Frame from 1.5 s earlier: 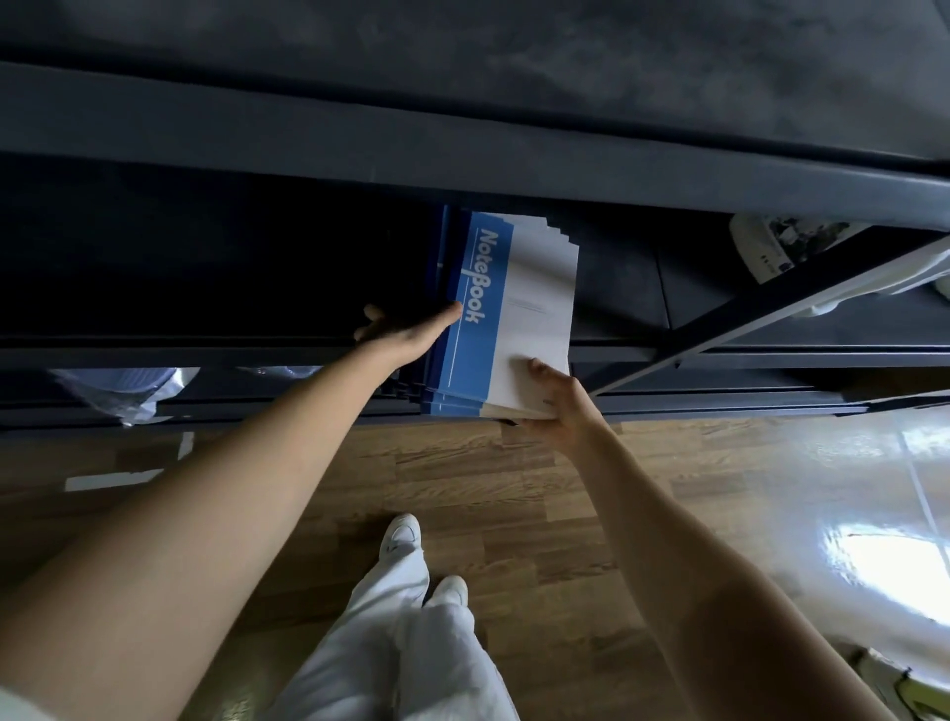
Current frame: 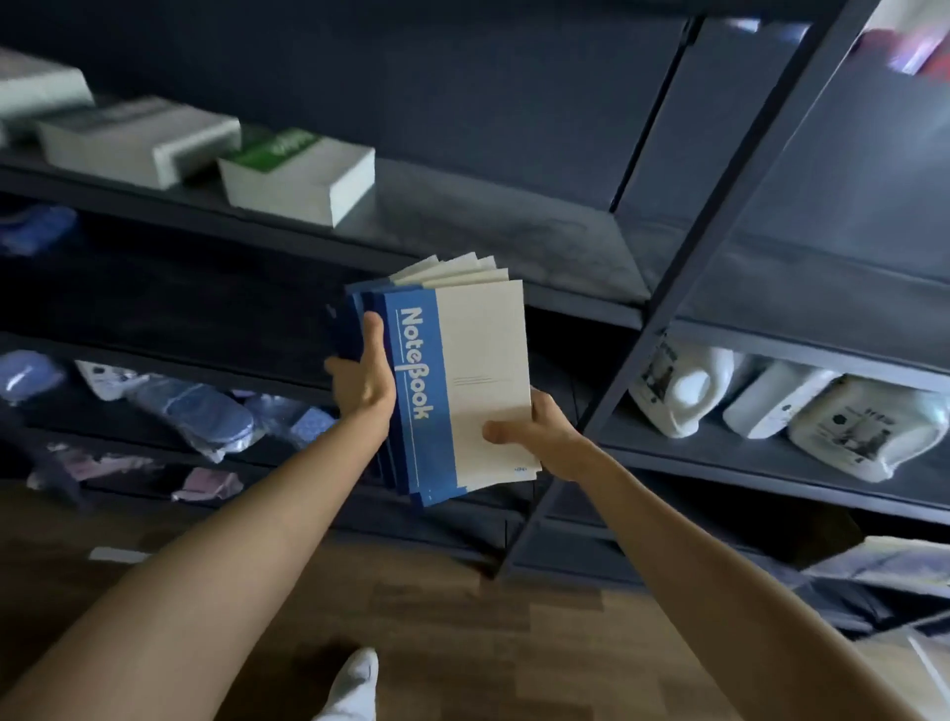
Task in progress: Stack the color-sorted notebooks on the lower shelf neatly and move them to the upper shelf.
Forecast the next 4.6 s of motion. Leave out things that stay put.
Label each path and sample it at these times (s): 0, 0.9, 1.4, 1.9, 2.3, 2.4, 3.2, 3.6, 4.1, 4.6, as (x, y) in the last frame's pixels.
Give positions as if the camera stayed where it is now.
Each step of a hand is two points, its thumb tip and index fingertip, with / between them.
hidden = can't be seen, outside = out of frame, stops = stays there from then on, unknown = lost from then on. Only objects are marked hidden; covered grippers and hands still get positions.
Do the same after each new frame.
stack of blue and white notebooks: (450, 384) (477, 129) (478, 161) (469, 156) (466, 160) (466, 161) (463, 166) (460, 157) (461, 154) (467, 166)
left hand: (366, 312)/(329, 355) (437, 48)/(408, 63) (438, 100)/(412, 104) (435, 29)/(419, 51) (428, 28)/(440, 80) (438, 43)/(438, 53) (406, 25)/(436, 52) (401, 56)/(455, 91) (432, 73)/(434, 69) (432, 134)/(435, 136)
right hand: (482, 435)/(480, 400) (488, 197)/(497, 177) (483, 231)/(489, 199) (483, 132)/(494, 144) (524, 89)/(518, 98) (524, 90)/(522, 93) (531, 77)/(520, 100) (531, 62)/(502, 94) (502, 102)/(516, 79) (467, 162)/(491, 170)

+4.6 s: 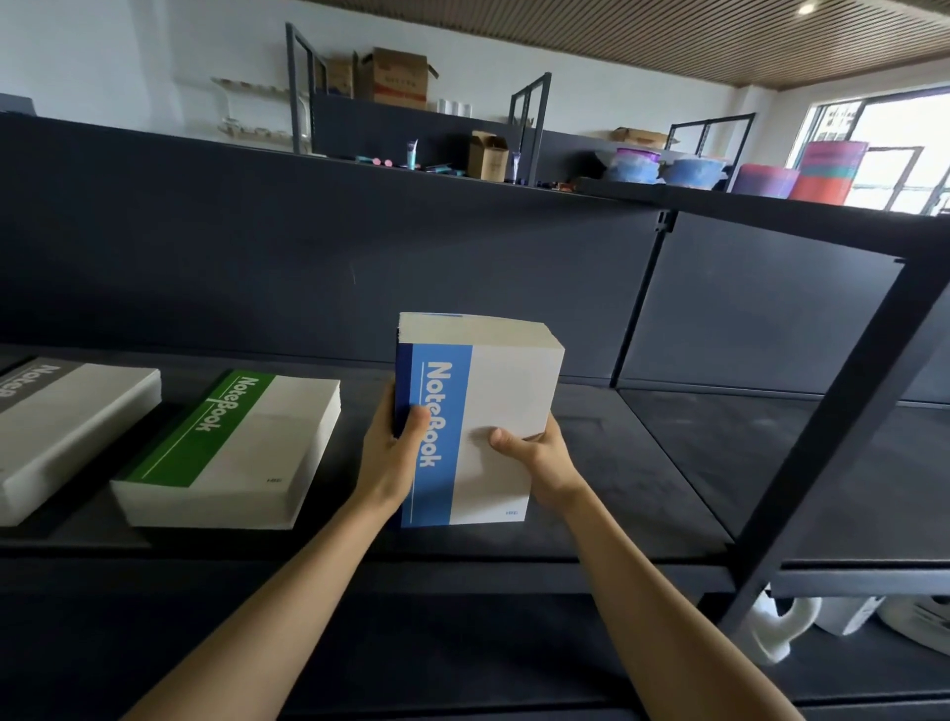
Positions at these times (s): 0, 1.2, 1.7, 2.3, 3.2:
stack of blue and white notebooks: (475, 424) (474, 423) (466, 430) (457, 450) (460, 455)
left hand: (430, 409)/(426, 389) (432, 412)/(408, 377) (417, 377)/(418, 401) (410, 402)/(408, 431) (414, 408)/(403, 428)
right hand: (481, 435)/(494, 401) (480, 438)/(496, 405) (481, 402)/(487, 416) (466, 417)/(482, 438) (479, 425)/(496, 440)

